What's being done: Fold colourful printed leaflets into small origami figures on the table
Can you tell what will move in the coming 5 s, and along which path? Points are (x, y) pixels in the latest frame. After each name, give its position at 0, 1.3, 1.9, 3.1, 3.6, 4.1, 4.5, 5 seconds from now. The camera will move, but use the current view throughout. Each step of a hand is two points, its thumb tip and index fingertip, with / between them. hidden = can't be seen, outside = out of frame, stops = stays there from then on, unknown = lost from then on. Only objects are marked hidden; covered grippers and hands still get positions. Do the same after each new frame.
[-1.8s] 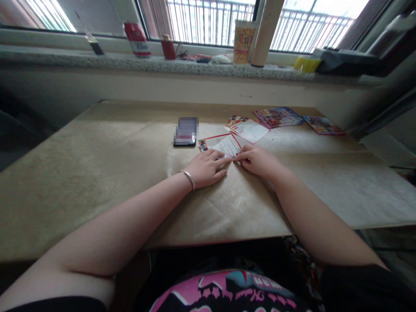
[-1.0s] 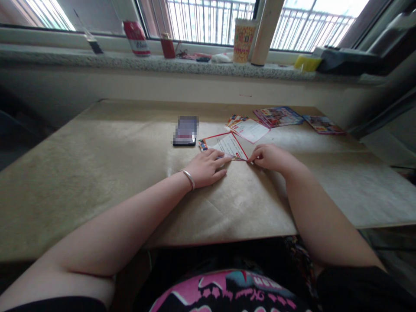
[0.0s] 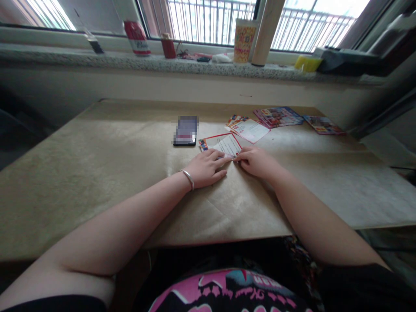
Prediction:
left hand: (227, 172)/(232, 158) (217, 159)/(213, 164) (212, 161)/(207, 169) (214, 159)/(213, 158) (215, 159)/(212, 162) (222, 163)/(220, 164) (217, 160)/(217, 161) (215, 158)/(213, 160)
right hand: (241, 161)/(231, 162) (240, 162)/(232, 163) (240, 162)/(232, 162) (237, 161)/(235, 162) (229, 162)/(228, 163) (227, 165)/(227, 165) (235, 164)/(234, 164) (244, 162)/(243, 162)

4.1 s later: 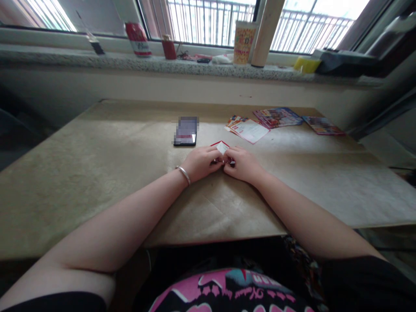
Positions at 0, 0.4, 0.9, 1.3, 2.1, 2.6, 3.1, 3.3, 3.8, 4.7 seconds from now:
red-edged folded printed leaflet: (222, 150) (223, 152) (222, 151) (222, 151) (223, 152) (227, 153) (227, 153) (233, 150) (228, 152) (235, 149)
left hand: (222, 163)/(220, 164) (217, 160)/(216, 161) (215, 158)/(213, 160) (215, 159)/(214, 160) (220, 161)/(219, 162) (222, 166)/(217, 164) (223, 166)/(214, 163) (219, 162)/(210, 161) (217, 160)/(215, 161) (221, 166)/(229, 158)
right hand: (226, 165)/(227, 165) (234, 164)/(234, 164) (243, 162)/(243, 162) (247, 162)/(246, 162) (228, 163)/(228, 163) (235, 165)/(235, 166) (239, 164)/(237, 166) (245, 161)/(244, 162) (239, 164)/(238, 165) (245, 153)/(239, 152)

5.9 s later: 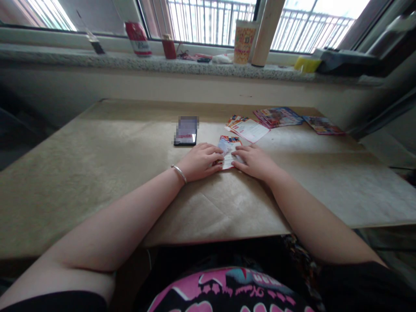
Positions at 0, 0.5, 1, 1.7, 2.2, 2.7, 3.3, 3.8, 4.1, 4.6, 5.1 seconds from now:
red-edged folded printed leaflet: (229, 153) (229, 152) (230, 152) (234, 152) (238, 153) (238, 154) (237, 151) (238, 151) (238, 152) (236, 154) (234, 156)
left hand: (222, 167)/(224, 161) (217, 163)/(219, 161) (215, 160)/(218, 161) (219, 169)/(224, 161) (219, 170)/(228, 159) (220, 168)/(228, 161) (222, 175)/(232, 161) stops
right hand: (232, 163)/(231, 155) (234, 169)/(233, 159) (241, 168)/(240, 168) (241, 155)/(241, 156) (246, 151)/(245, 153) (244, 152)/(245, 154) (233, 158)/(233, 157) (235, 157)/(236, 157) (235, 156)/(236, 157) (235, 155)/(237, 157) (236, 155)/(240, 155)

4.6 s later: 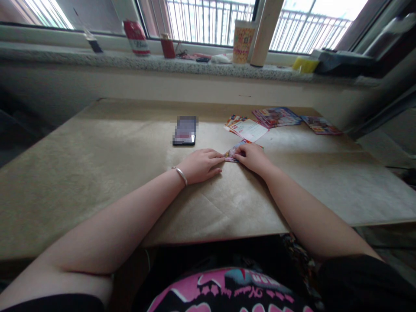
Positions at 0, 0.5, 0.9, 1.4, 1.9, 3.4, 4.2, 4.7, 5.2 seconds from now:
left hand: (221, 170)/(227, 161) (220, 172)/(229, 160) (222, 173)/(227, 162) (221, 172)/(225, 163) (221, 168)/(221, 164) (218, 166)/(222, 165) (222, 170)/(224, 166) (221, 168)/(221, 167) (217, 167)/(215, 169)

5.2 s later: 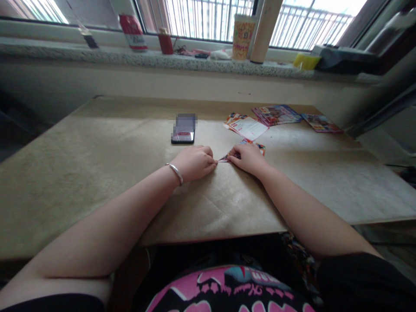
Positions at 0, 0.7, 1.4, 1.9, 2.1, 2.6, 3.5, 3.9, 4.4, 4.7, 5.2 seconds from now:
red-edged folded printed leaflet: (229, 155) (227, 144) (227, 143) (228, 143) (227, 143) (228, 143) (228, 143) (228, 143) (228, 143) (229, 145) (224, 146)
left hand: (216, 165)/(214, 167) (217, 168)/(220, 169) (218, 168)/(227, 166) (221, 172)/(228, 165) (221, 172)/(227, 166) (221, 173)/(227, 167) (221, 173)/(227, 167) (221, 173)/(227, 166) (221, 173)/(227, 168) (219, 167)/(221, 164) (216, 160)/(216, 159)
right hand: (228, 157)/(231, 159) (227, 158)/(223, 160) (234, 158)/(226, 161) (232, 157)/(227, 159) (231, 160)/(227, 161) (235, 154)/(232, 154) (241, 146)/(238, 146) (243, 144)/(241, 144) (246, 141)/(244, 141) (244, 147)/(242, 138) (231, 154)/(230, 156)

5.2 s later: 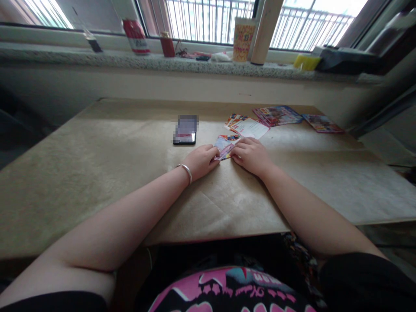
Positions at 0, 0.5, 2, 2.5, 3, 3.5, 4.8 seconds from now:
red-edged folded printed leaflet: (226, 146) (225, 148) (231, 152) (233, 152) (229, 154) stops
right hand: (233, 155)/(231, 156) (228, 158)/(228, 158) (240, 156)/(240, 159) (244, 156)/(242, 158) (237, 158)/(236, 158) (232, 162)/(232, 161) (246, 158)/(243, 159)

